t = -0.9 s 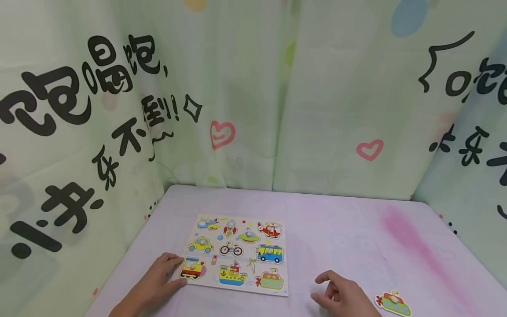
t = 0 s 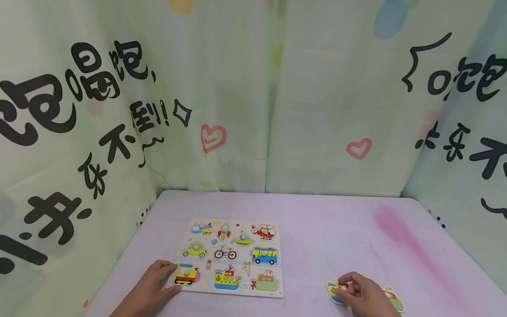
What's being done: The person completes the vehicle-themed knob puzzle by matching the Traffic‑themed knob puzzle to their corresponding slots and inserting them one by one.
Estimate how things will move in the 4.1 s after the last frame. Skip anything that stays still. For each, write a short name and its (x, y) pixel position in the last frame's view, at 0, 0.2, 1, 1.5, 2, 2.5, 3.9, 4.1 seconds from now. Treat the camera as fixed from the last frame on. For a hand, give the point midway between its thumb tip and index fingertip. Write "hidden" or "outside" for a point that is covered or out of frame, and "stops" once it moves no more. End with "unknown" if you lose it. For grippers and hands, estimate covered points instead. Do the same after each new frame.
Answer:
yellow and blue ship puzzle piece: (343, 294) (343, 294) (343, 294) (340, 291) (325, 294) (305, 299) (264, 295) (261, 295)
right hand: (340, 284) (340, 285) (343, 285) (341, 283) (326, 284) (306, 290) (268, 290) (265, 289)

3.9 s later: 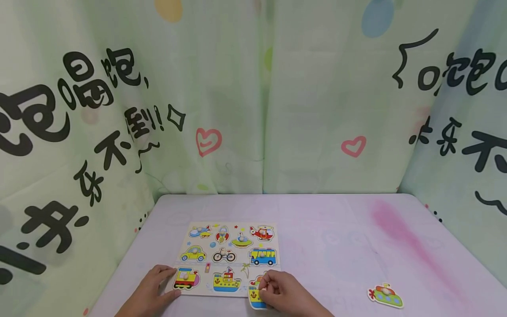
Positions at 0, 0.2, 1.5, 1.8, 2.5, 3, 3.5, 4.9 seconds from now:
yellow and blue ship puzzle piece: (263, 295) (260, 295) (232, 282) (227, 280) stops
right hand: (267, 291) (264, 290) (238, 279) (231, 276) (231, 277) (231, 277) (237, 268) (287, 279)

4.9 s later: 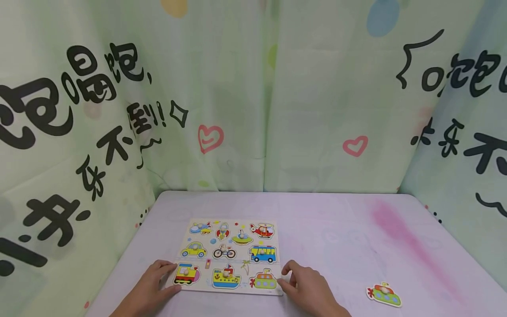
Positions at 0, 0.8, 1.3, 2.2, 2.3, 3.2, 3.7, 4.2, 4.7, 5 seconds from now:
green submarine puzzle piece: (384, 295) (384, 295) (384, 295) (384, 295) (384, 295) (383, 292) (358, 286) (323, 283) (293, 285) (279, 283)
right hand: (287, 277) (325, 278) (351, 284) (380, 284) (380, 284) (380, 282) (355, 277) (322, 275) (294, 278) (283, 278)

